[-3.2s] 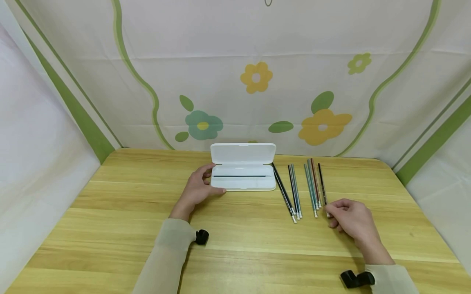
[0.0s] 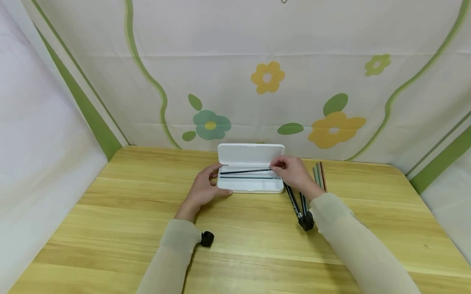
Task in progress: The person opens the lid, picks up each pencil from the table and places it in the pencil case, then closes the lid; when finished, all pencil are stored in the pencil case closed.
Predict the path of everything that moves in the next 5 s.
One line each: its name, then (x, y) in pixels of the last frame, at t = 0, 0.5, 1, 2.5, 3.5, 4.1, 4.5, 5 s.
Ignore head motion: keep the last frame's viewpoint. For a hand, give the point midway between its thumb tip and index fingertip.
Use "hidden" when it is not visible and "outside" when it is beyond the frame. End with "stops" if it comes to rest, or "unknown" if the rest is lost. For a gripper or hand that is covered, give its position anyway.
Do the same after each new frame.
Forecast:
right hand: (273, 169) (271, 172) (271, 175) (283, 171) (317, 187) (325, 204) (324, 209) (330, 210)

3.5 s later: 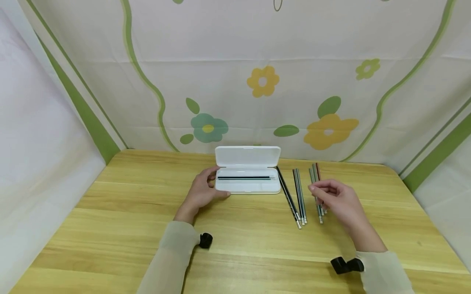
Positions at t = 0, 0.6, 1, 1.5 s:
red pencil: (319, 174) (319, 174) (322, 185) (324, 185)
right hand: (312, 187) (321, 204) (320, 209) (325, 209)

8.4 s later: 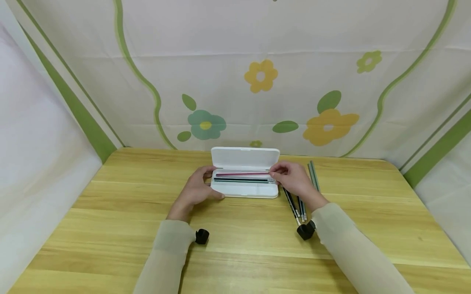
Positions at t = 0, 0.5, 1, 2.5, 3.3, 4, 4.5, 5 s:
right hand: (271, 174) (268, 176) (267, 179) (269, 177) (268, 178) (285, 173) (309, 175) (320, 184)

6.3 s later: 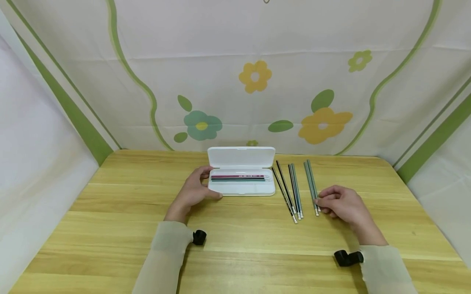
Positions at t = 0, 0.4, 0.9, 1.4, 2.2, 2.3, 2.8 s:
teal pencil: (312, 181) (312, 183) (313, 183) (317, 175) (316, 162) (313, 160) (278, 161)
right hand: (319, 201) (316, 205) (320, 201) (322, 193) (324, 187) (323, 184) (300, 175)

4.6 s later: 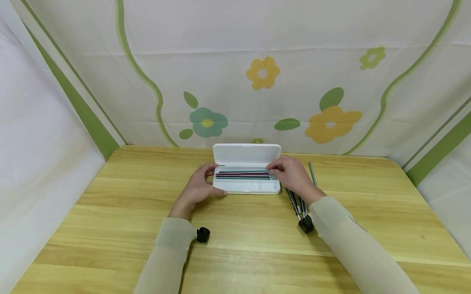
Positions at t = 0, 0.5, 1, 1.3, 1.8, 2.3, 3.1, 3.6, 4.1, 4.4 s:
right hand: (269, 171) (267, 174) (268, 174) (267, 174) (267, 175) (267, 176) (272, 174) (286, 172) (306, 178) (311, 186)

